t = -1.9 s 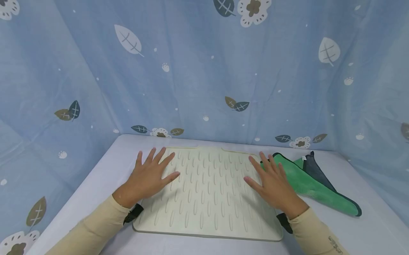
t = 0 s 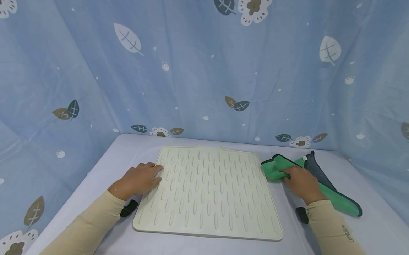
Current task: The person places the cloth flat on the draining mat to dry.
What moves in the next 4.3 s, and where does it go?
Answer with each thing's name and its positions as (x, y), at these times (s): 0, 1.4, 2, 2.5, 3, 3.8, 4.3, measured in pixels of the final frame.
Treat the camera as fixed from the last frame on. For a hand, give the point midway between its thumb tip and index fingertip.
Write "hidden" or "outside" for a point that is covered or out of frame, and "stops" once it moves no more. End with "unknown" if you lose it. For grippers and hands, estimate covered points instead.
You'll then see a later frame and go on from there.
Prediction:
green and dark gray cloth: (319, 183) (282, 166) (276, 163) (270, 165) (266, 168) (255, 165) (246, 164)
right hand: (284, 177) (286, 163) (281, 160) (276, 159) (270, 158) (256, 145) (243, 140)

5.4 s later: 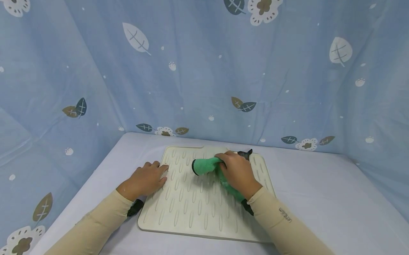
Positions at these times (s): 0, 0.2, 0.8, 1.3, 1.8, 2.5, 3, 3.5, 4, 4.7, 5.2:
green and dark gray cloth: (222, 175) (219, 176) (218, 171) (228, 177) (228, 176) (227, 175) (227, 173) (227, 176) (228, 178) stops
right hand: (216, 161) (214, 168) (214, 176) (234, 180) (240, 198) (240, 194) (240, 192) (240, 199) (245, 198) stops

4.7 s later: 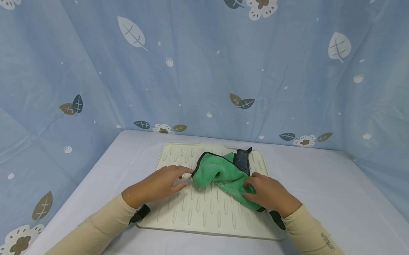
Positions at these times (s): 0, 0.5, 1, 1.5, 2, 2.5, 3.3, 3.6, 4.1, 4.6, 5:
green and dark gray cloth: (228, 176) (229, 176) (228, 176) (226, 173) (225, 169) (224, 175) (226, 177) (226, 177) (223, 177) (218, 176) (219, 180)
left hand: (188, 180) (191, 188) (190, 191) (191, 179) (189, 168) (189, 171) (188, 174) (187, 174) (181, 167) (173, 156) (177, 158)
right hand: (244, 196) (243, 195) (242, 197) (243, 197) (247, 182) (244, 195) (245, 184) (246, 186) (250, 191) (250, 188) (250, 192)

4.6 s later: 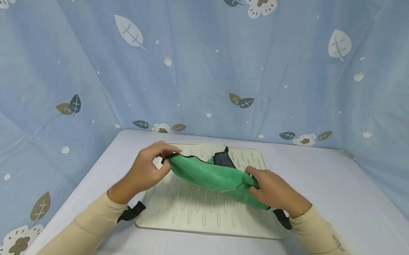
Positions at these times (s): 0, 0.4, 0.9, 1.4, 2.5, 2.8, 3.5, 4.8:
green and dark gray cloth: (217, 176) (218, 180) (216, 187) (212, 192) (222, 184) (224, 183) (225, 186) (223, 186)
left hand: (171, 157) (176, 158) (179, 174) (182, 189) (189, 181) (188, 191) (180, 195) (180, 196)
right hand: (250, 188) (250, 192) (238, 199) (225, 206) (248, 178) (255, 174) (255, 180) (236, 187)

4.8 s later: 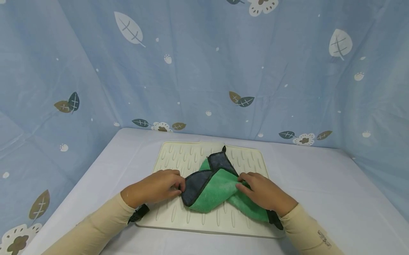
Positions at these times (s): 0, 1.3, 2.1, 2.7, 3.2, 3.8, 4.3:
green and dark gray cloth: (223, 186) (233, 179) (232, 180) (231, 178) (230, 178) (222, 178) (216, 179)
left hand: (179, 195) (186, 180) (188, 185) (188, 186) (188, 187) (191, 191) (183, 192)
right hand: (236, 186) (253, 168) (239, 177) (230, 192) (232, 196) (223, 199) (230, 201)

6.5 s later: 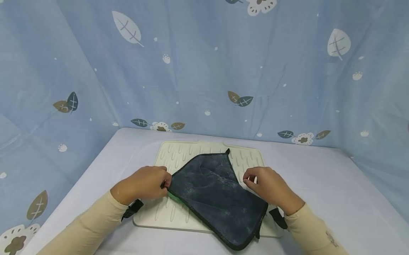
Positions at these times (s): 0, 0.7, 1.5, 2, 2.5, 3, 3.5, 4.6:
left hand: (161, 192) (161, 192) (166, 192) (194, 166) (207, 160) (213, 154) (208, 147) (199, 144)
right hand: (243, 184) (237, 188) (233, 187) (233, 188) (233, 187) (234, 183) (238, 174) (243, 172)

